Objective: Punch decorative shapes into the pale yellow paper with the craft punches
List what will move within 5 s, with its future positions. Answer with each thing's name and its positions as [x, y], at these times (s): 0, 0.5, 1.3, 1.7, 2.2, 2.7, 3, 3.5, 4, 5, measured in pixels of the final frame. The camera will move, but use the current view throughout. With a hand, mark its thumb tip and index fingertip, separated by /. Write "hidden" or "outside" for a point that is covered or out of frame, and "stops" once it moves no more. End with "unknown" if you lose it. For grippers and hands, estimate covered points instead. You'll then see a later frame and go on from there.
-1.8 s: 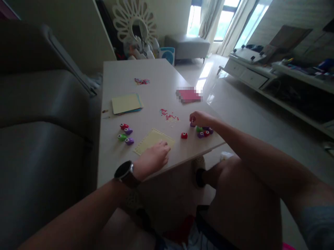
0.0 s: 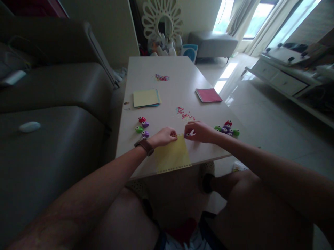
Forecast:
purple craft punch: [187, 135] [186, 136] [185, 141] [186, 141] [185, 140] [185, 140] [184, 139] [185, 140] [190, 138] [195, 139]
left hand: [177, 139]/[176, 140] [178, 140]/[177, 141] [180, 146]/[177, 143] [179, 148]/[175, 146] [179, 148]/[176, 146] [179, 148]/[176, 146] [183, 144]/[176, 146] [184, 139]/[176, 144] [182, 146]/[176, 145] [180, 149]/[176, 145]
right hand: [188, 137]/[186, 136] [187, 137]/[186, 137] [185, 139]/[184, 138] [183, 142]/[185, 142] [184, 140]/[185, 139] [184, 139]/[185, 139] [183, 139]/[184, 139] [182, 140]/[185, 139] [189, 138]/[190, 136] [194, 138]/[188, 135]

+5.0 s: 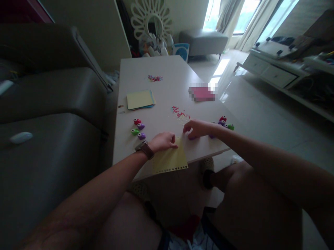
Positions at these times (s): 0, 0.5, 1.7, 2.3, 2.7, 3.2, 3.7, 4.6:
purple craft punch: [191, 137] [192, 137] [177, 126] [152, 128] [150, 131] [150, 130] [147, 131] hidden
left hand: [177, 148]/[173, 144] [177, 147]/[174, 144] [181, 130]/[178, 126] [153, 130]/[152, 128] [150, 132]/[150, 130] [151, 136]/[153, 132] [143, 138]/[150, 134] [164, 139]/[163, 136]
right hand: [190, 136]/[184, 133] [196, 140]/[189, 137] [181, 131]/[179, 127] [183, 130]/[180, 129] [185, 127]/[182, 126] [191, 115]/[190, 114] [202, 107]/[201, 107] [202, 126]/[206, 125]

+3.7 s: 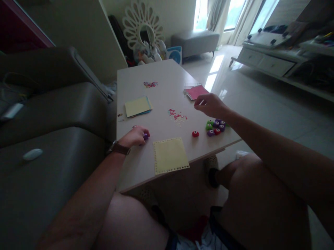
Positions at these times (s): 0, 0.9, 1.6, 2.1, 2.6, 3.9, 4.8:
green craft punch: [209, 126] [209, 126] [203, 129] [203, 129] [203, 129] [181, 131] [176, 135]
left hand: [143, 143]/[150, 138] [162, 142]/[162, 139] [163, 148]/[164, 142] [168, 146]/[167, 141] [168, 147]/[168, 143] [168, 142]/[167, 142] [168, 142]/[170, 140]
right hand: [196, 107]/[195, 107] [200, 125]/[203, 123] [197, 125]/[198, 125] [200, 127]/[199, 127] [201, 127]/[198, 125] [186, 133]/[183, 131] [182, 136]/[179, 135]

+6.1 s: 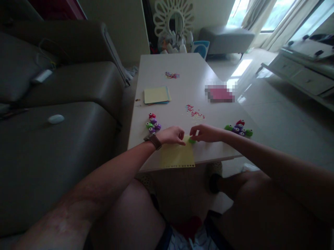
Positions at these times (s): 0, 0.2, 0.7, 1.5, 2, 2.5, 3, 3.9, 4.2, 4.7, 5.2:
green craft punch: [192, 140] [192, 140] [190, 140] [191, 139] [190, 139] [195, 136] [204, 139] [205, 141] [205, 139] [199, 130] [171, 123]
left hand: [185, 145]/[181, 142] [184, 145]/[181, 142] [186, 145]/[181, 142] [190, 137]/[182, 140] [190, 137]/[182, 142] [184, 147]/[181, 142] [183, 146]/[181, 142] [183, 147]/[181, 144] [183, 147]/[181, 143] [201, 136]/[197, 128] [172, 127]/[174, 123]
right hand: [192, 139]/[191, 138] [192, 139]/[192, 140] [190, 139]/[189, 139] [190, 138]/[191, 137] [189, 138]/[190, 137] [196, 140]/[191, 134] [205, 141]/[197, 138] [198, 138]/[193, 129] [201, 140]/[201, 134] [198, 133]/[199, 127] [201, 128]/[199, 124]

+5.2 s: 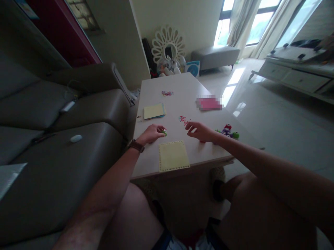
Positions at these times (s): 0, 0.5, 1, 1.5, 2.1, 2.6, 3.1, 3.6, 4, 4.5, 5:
green craft punch: [164, 133] [158, 132] stops
purple craft punch: [219, 141] [219, 141] [219, 141] [219, 141] [215, 142] [211, 144] [209, 146] [201, 147] [195, 148] [192, 147] [187, 142]
left hand: [165, 136]/[167, 133] [158, 134]/[158, 131] [158, 135]/[158, 132] [159, 134]/[161, 130] [170, 142]/[170, 138] [170, 145]/[170, 141] [172, 145]/[171, 141] [173, 150]/[173, 144] [173, 150]/[173, 143] [173, 147]/[176, 141] [174, 146]/[178, 140]
right hand: [188, 134]/[187, 131] [197, 126]/[196, 124] [205, 123]/[204, 123] [214, 137]/[214, 137] [214, 143]/[211, 139] [211, 143]/[207, 140] [213, 147]/[210, 146] [207, 147]/[201, 146] [201, 150]/[195, 147] [194, 149]/[192, 147] [190, 143]/[188, 142]

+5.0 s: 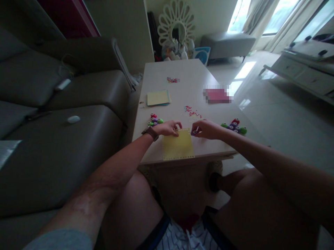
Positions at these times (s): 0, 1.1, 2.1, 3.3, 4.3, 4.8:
purple craft punch: [194, 133] [193, 133] [193, 139] [191, 139] [194, 136] [201, 136]
left hand: [178, 137]/[182, 130] [178, 137]/[182, 130] [184, 144]/[181, 140] [190, 137]/[183, 139] [184, 144]/[182, 140] [183, 145]/[181, 139]
right hand: [196, 135]/[193, 134] [195, 135]/[194, 133] [191, 140]/[191, 140] [188, 139]/[188, 138] [195, 139]/[193, 135] [203, 137]/[200, 135]

